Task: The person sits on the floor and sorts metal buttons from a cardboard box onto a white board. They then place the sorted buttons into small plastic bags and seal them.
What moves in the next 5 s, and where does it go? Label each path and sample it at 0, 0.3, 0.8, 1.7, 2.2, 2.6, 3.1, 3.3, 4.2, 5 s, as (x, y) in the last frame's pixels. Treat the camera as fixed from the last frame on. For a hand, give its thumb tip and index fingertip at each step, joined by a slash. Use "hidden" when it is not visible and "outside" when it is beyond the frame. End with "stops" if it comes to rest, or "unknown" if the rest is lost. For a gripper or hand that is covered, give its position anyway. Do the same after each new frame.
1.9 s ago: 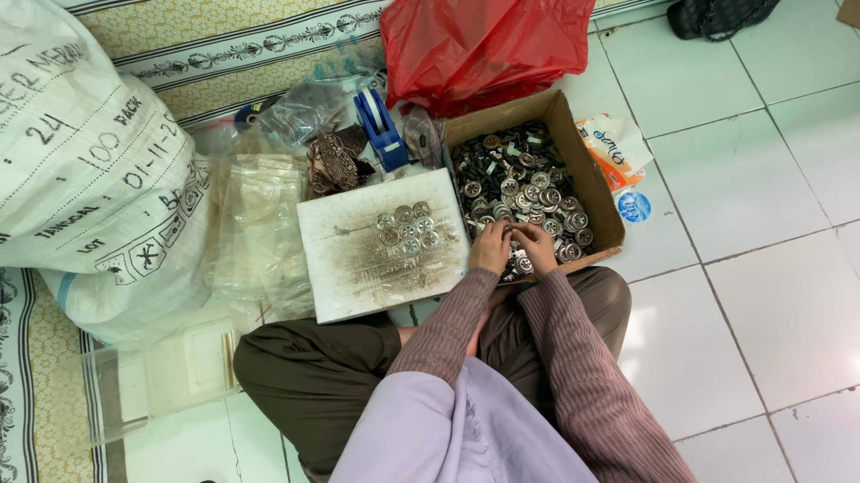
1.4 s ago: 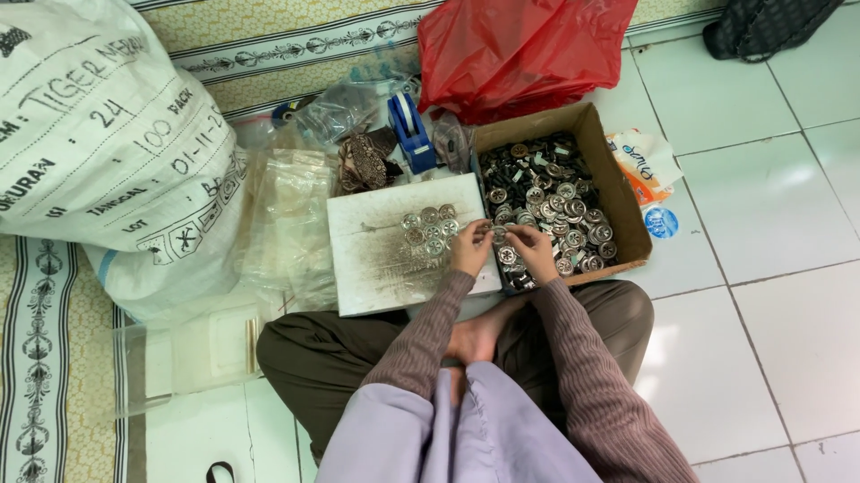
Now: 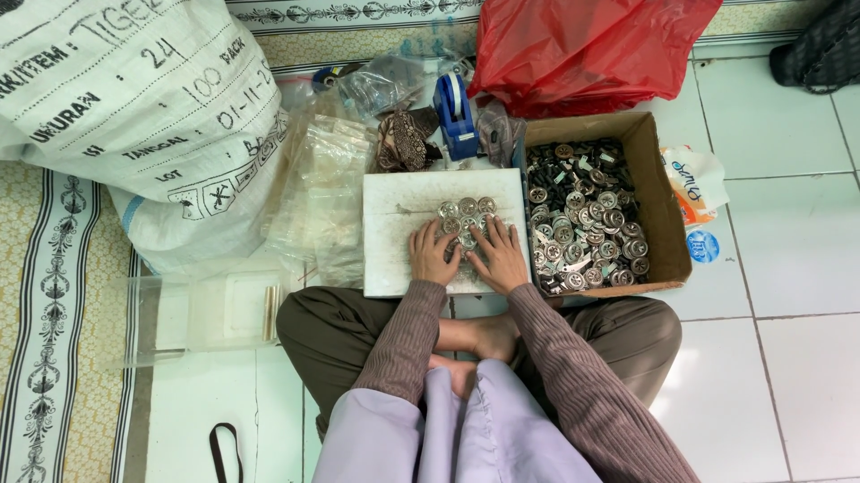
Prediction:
left hand: (459, 245)/(455, 235) (458, 243)/(454, 228) (467, 224)/(460, 208) (555, 255)/(562, 237) (567, 245)/(566, 228) (577, 244)/(570, 225) (568, 228)/(566, 220) (532, 220)/(531, 210) (451, 231)/(444, 217) (334, 235)/(314, 223)
right hand: (465, 253)/(468, 226) (463, 254)/(469, 224) (564, 219)/(559, 207) (553, 263)/(556, 247) (570, 247)/(563, 231) (587, 233)/(584, 229) (587, 229)/(588, 221) (551, 224)/(557, 211) (459, 248)/(466, 217) (348, 254)/(344, 226)

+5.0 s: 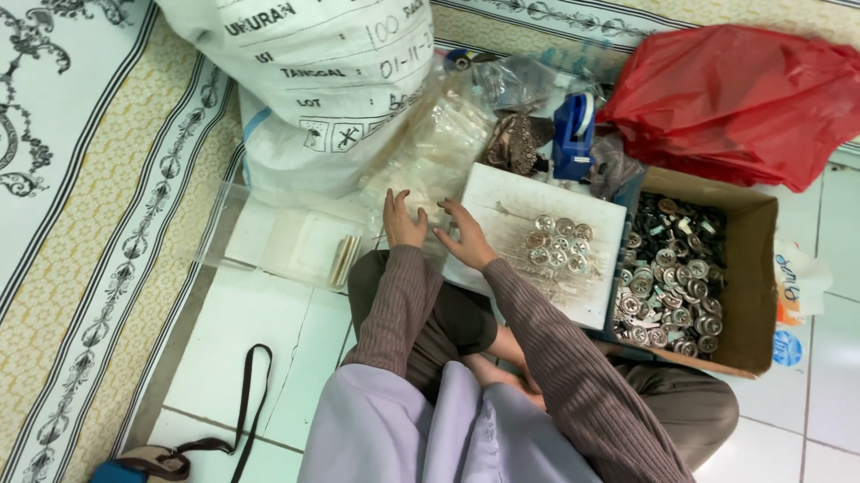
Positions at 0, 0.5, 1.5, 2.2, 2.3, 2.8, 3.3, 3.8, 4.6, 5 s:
small clear plastic bag: hidden hidden hidden (454, 221) (461, 218) (481, 223) (507, 221) (453, 214) (483, 243) (499, 250)
round silver metal button: (539, 256) (539, 256) (539, 256) (539, 256) (539, 256) hidden hidden hidden (538, 246) (552, 244)
left hand: (420, 208)/(405, 190) (415, 220)/(404, 209) (419, 210)/(407, 195) (459, 223)/(459, 208) (465, 223)/(466, 215) (516, 247)/(503, 239) (548, 267)/(533, 247) (461, 214)/(457, 212) (516, 241)/(512, 238) (517, 246)/(511, 244)
right hand: (432, 230)/(438, 203) (417, 211)/(430, 196) (435, 200)/(441, 188) (472, 188)/(452, 187) (475, 199)/(451, 199) (511, 221)/(493, 224) (551, 239)/(524, 227) (547, 236)/(553, 222) (529, 252)/(542, 242) (547, 240)/(558, 238)

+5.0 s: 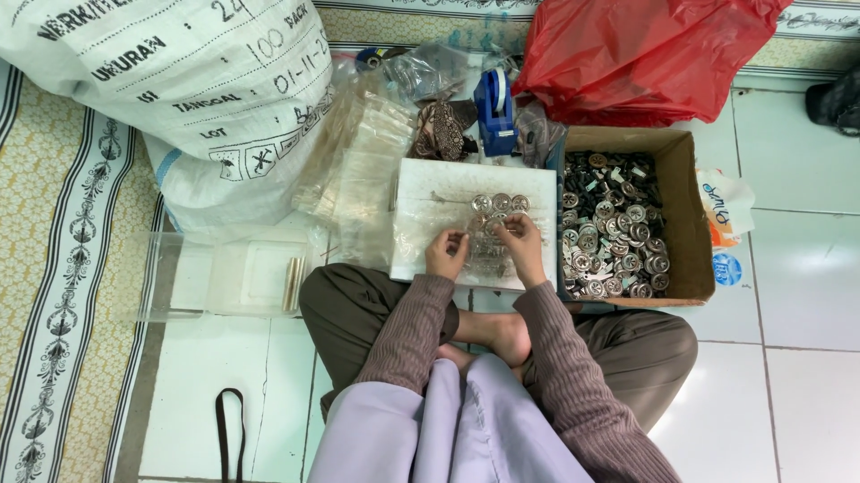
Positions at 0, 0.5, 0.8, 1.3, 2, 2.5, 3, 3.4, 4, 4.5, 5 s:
small clear plastic bag: (450, 244) (457, 242) (441, 234) (423, 227) (460, 236) (447, 231) (450, 242) (448, 244) (441, 236) (451, 234) (447, 240)
left hand: (466, 237)/(461, 235) (449, 230)/(447, 229) (428, 222)/(427, 222) (420, 204)/(416, 202) (460, 224)/(458, 223) (445, 210)/(441, 206) (510, 239)/(508, 239) (505, 237)/(500, 235) (425, 219)/(424, 218) (475, 230)/(471, 228) (494, 244)/(491, 243)
right hand: (491, 225)/(502, 220) (496, 222)/(493, 213) (480, 228)/(484, 214) (480, 233)/(485, 219) (503, 217)/(500, 210) (486, 222)/(503, 206) (500, 214)/(510, 208) (523, 242)/(534, 224) (491, 215)/(500, 205) (481, 219)/(489, 200) (513, 198)/(522, 189)

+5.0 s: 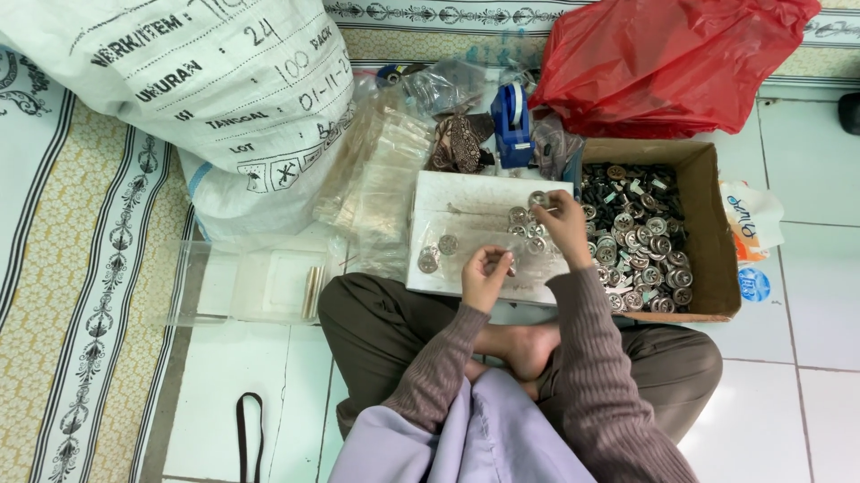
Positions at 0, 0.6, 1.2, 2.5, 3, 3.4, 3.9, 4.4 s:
small clear plastic bag: (464, 250) (461, 239) (477, 248) (493, 252) (479, 258) (469, 252) (501, 253) (490, 257)
left hand: (511, 254)/(508, 253) (445, 229)/(442, 227) (518, 258)/(512, 253) (502, 245)/(498, 240) (529, 254)/(525, 251) (454, 239)/(450, 236) (502, 244)/(497, 240) (523, 246)/(517, 240)
right hand: (531, 208)/(539, 200) (536, 232)/(544, 222) (520, 255)/(531, 246) (526, 261)/(537, 253) (546, 260)/(556, 258) (552, 229)/(560, 222) (540, 248)/(549, 240) (538, 250)/(548, 241)

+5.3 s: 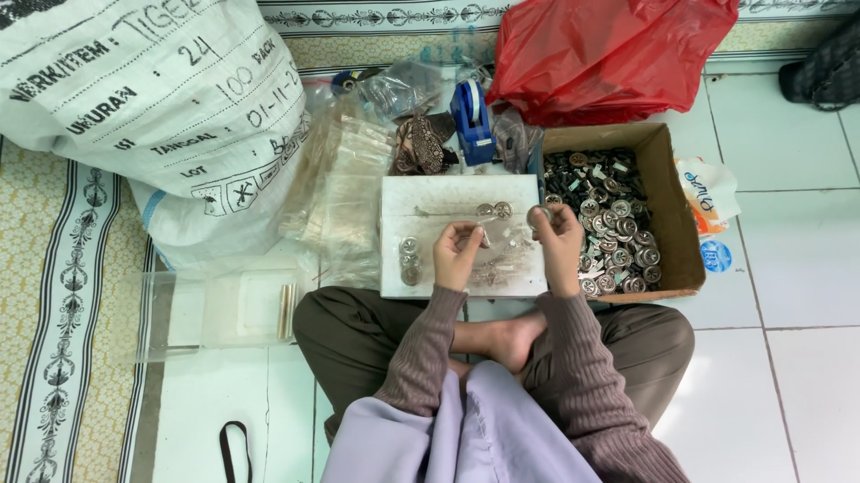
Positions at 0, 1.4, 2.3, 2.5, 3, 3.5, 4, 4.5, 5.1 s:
small clear plastic bag: (457, 247) (458, 244) (456, 239) (463, 242) (465, 242) (479, 234) (536, 193) (538, 192) (470, 241)
round silver metal button: (485, 211) (533, 204) hidden hidden hidden hidden hidden hidden hidden
left hand: (481, 229)/(477, 226) (476, 222)/(472, 218) (442, 219)/(436, 215) (468, 223)/(463, 219) (464, 222)/(460, 219) (455, 226)/(447, 225) (475, 251)/(460, 214) (474, 252)/(470, 241) (475, 250)/(458, 251)
right hand: (535, 213)/(538, 213) (526, 199)/(539, 192) (499, 214)/(515, 204) (505, 210)/(515, 203) (493, 224)/(501, 207) (442, 257)/(445, 228) (521, 226)/(492, 203) (542, 217)/(511, 196) (498, 250)/(480, 252)

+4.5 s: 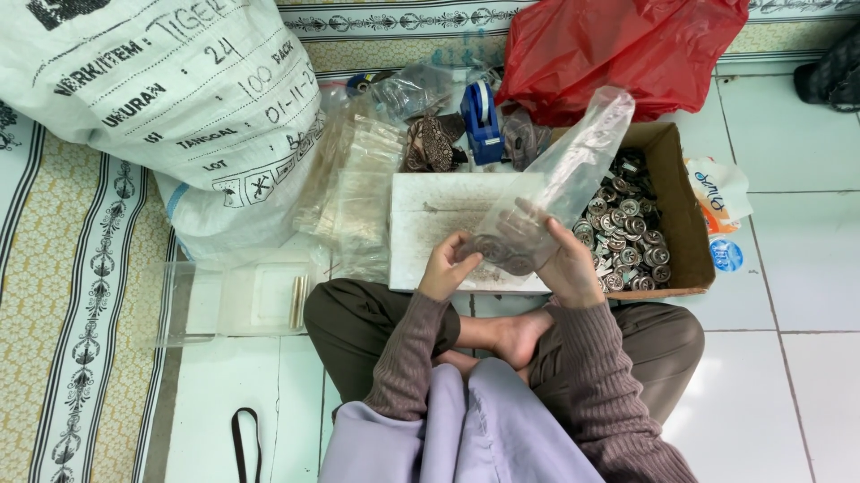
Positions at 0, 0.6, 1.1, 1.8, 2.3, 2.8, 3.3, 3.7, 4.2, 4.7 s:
small clear plastic bag: (548, 195) (480, 242) (495, 251) (497, 253) (498, 253) (495, 256) (492, 253) (489, 253) (488, 253) (460, 254)
left hand: (484, 254)/(480, 243) (485, 251)/(468, 253) (486, 257)/(478, 244) (461, 255)/(470, 244) (477, 256)/(473, 227) (474, 244)/(473, 239) (461, 240)/(460, 236) (464, 245)/(458, 228) (453, 233)/(456, 241) (429, 227)/(429, 229)
right hand: (552, 218)/(521, 198) (508, 251)/(489, 253) (520, 237)/(502, 243) (532, 239)/(515, 234) (534, 241)/(522, 243) (529, 243)/(521, 242) (523, 239)/(520, 234) (524, 237)/(523, 232) (530, 231)/(522, 237) (495, 250)/(499, 233)

